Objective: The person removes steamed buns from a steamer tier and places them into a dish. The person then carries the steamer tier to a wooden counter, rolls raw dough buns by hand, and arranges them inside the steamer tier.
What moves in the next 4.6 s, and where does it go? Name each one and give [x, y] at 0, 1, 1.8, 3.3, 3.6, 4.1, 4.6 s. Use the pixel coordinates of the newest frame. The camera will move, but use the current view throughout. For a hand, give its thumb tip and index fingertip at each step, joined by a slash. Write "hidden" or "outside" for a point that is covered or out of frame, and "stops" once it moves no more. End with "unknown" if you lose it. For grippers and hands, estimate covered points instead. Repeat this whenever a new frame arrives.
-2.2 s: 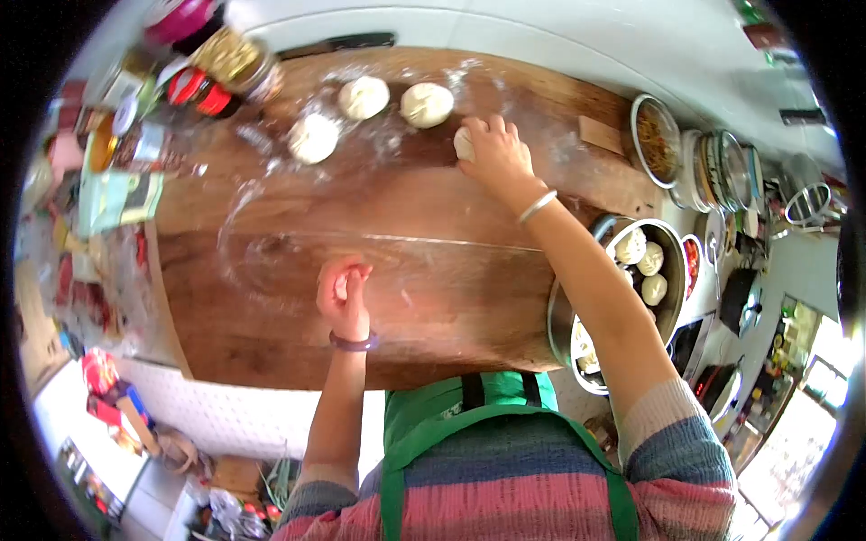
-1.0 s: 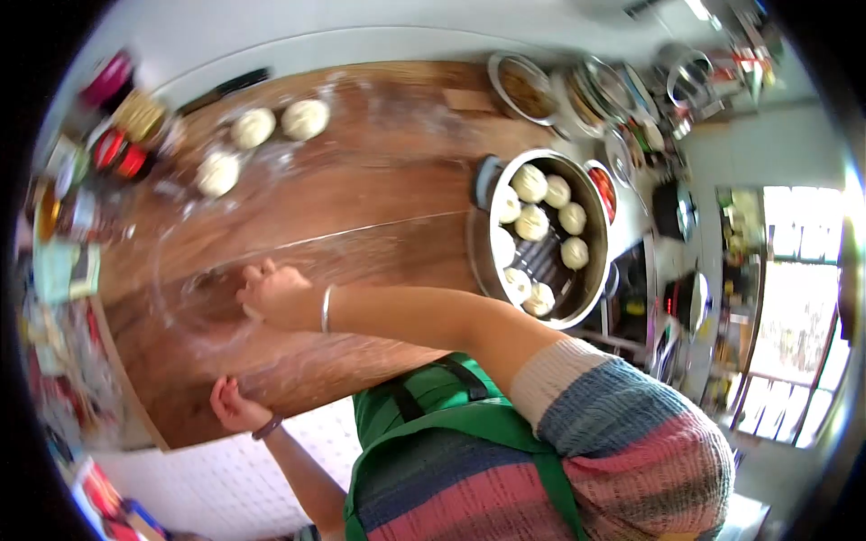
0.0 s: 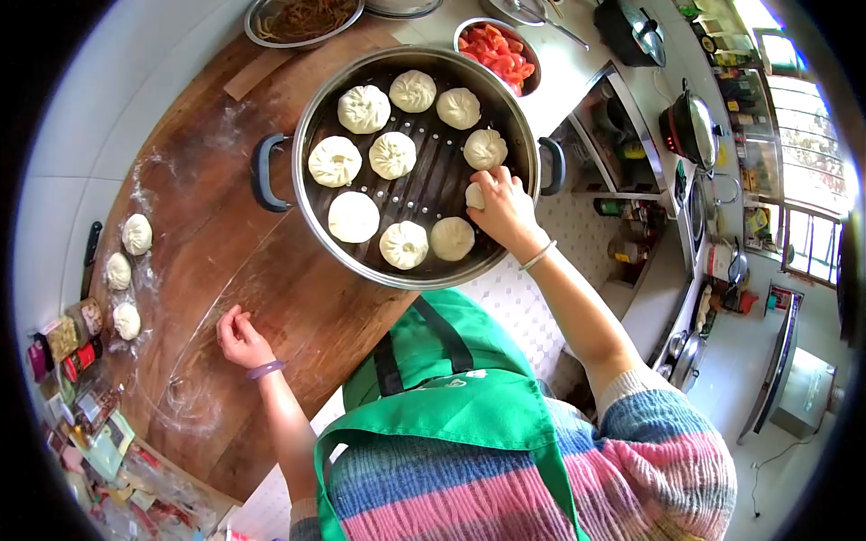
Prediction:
left hand: [236, 315]/[235, 307] [279, 263]/[277, 247] [497, 163]/[494, 127] [484, 218]/[512, 190] [494, 212]/[515, 180] [423, 255]/[431, 214] [429, 257]/[435, 215]
right hand: [474, 213]/[477, 180] [527, 155]/[530, 131] [563, 164]/[570, 148] [570, 172]/[576, 157] [571, 176]/[577, 160] [467, 246]/[451, 218] [448, 237]/[435, 207]

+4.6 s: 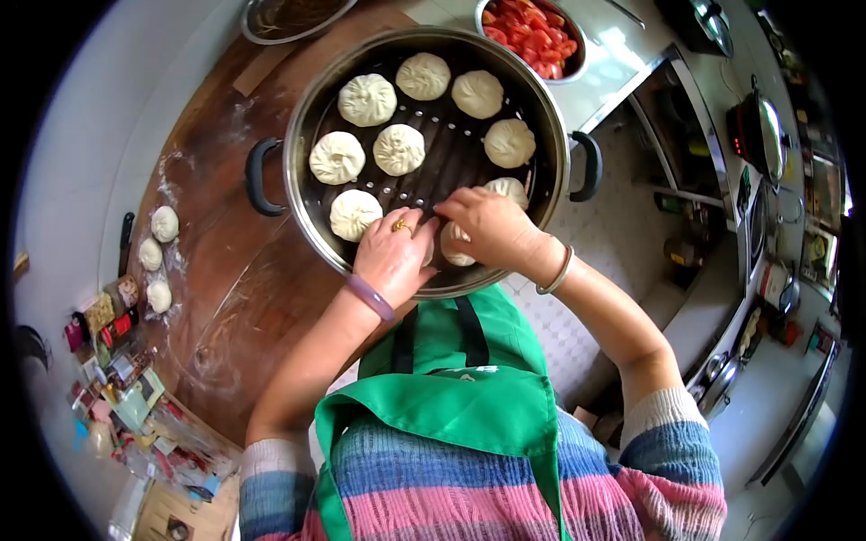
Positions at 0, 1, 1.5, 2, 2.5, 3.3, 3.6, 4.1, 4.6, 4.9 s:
pleated dough bun: [165, 223] [160, 229] [192, 265] [205, 195] [336, 163] [447, 151] [448, 144] stops
pleated dough bun: [158, 295] [158, 295] [169, 305] [201, 254] [213, 282] stops
left hand: [429, 264]/[436, 221] [165, 301]/[136, 315] [175, 297]/[149, 301] [213, 255]/[179, 241] [230, 283]/[188, 265] stops
right hand: [453, 244]/[441, 210] [164, 249]/[137, 225] [190, 278]/[171, 268] [206, 218]/[183, 195] [287, 200]/[296, 141] [398, 176]/[386, 120] [392, 174]/[382, 123] [396, 85]/[408, 38] [418, 100]/[414, 50] [411, 95]/[415, 45]

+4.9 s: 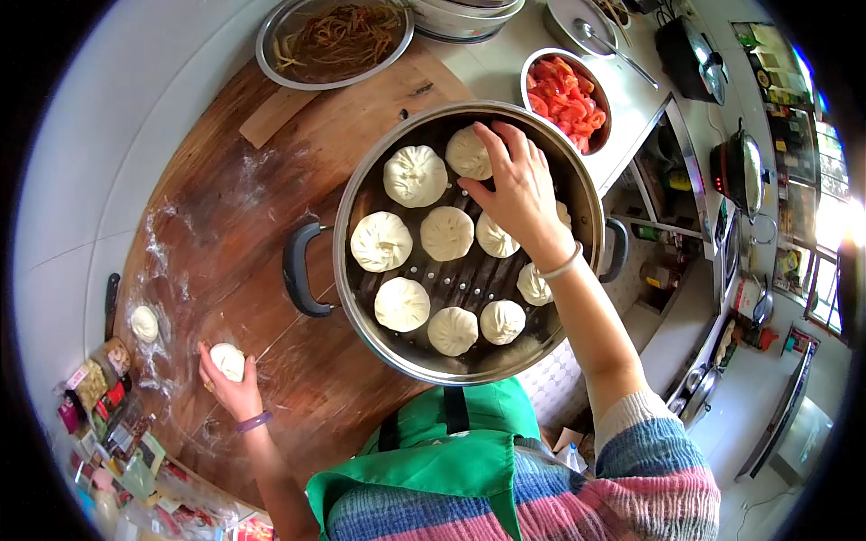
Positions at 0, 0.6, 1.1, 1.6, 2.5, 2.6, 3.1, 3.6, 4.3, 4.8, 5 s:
pleated dough bun: [226, 362] [226, 362] [227, 362] [227, 361] [227, 362] [226, 362] [227, 361] [241, 372] [274, 407] [482, 296] [470, 292]
left hand: [246, 361]/[199, 343] [245, 358]/[197, 343] [245, 357]/[198, 342] [245, 357]/[198, 343] [244, 356]/[198, 340] [244, 357]/[198, 341] [244, 356]/[199, 339] [267, 374]/[208, 355] [230, 410]/[208, 401] [229, 401]/[209, 393] [228, 399]/[209, 392]
right hand: [470, 181]/[483, 125] [456, 258]/[467, 200] [448, 262]/[449, 208] [492, 259]/[486, 208] [529, 242]/[532, 201] [530, 238]/[526, 205] [532, 227]/[525, 199] [351, 383]/[312, 365] [279, 420]/[263, 396] [466, 307]/[480, 270] [453, 303]/[468, 267]

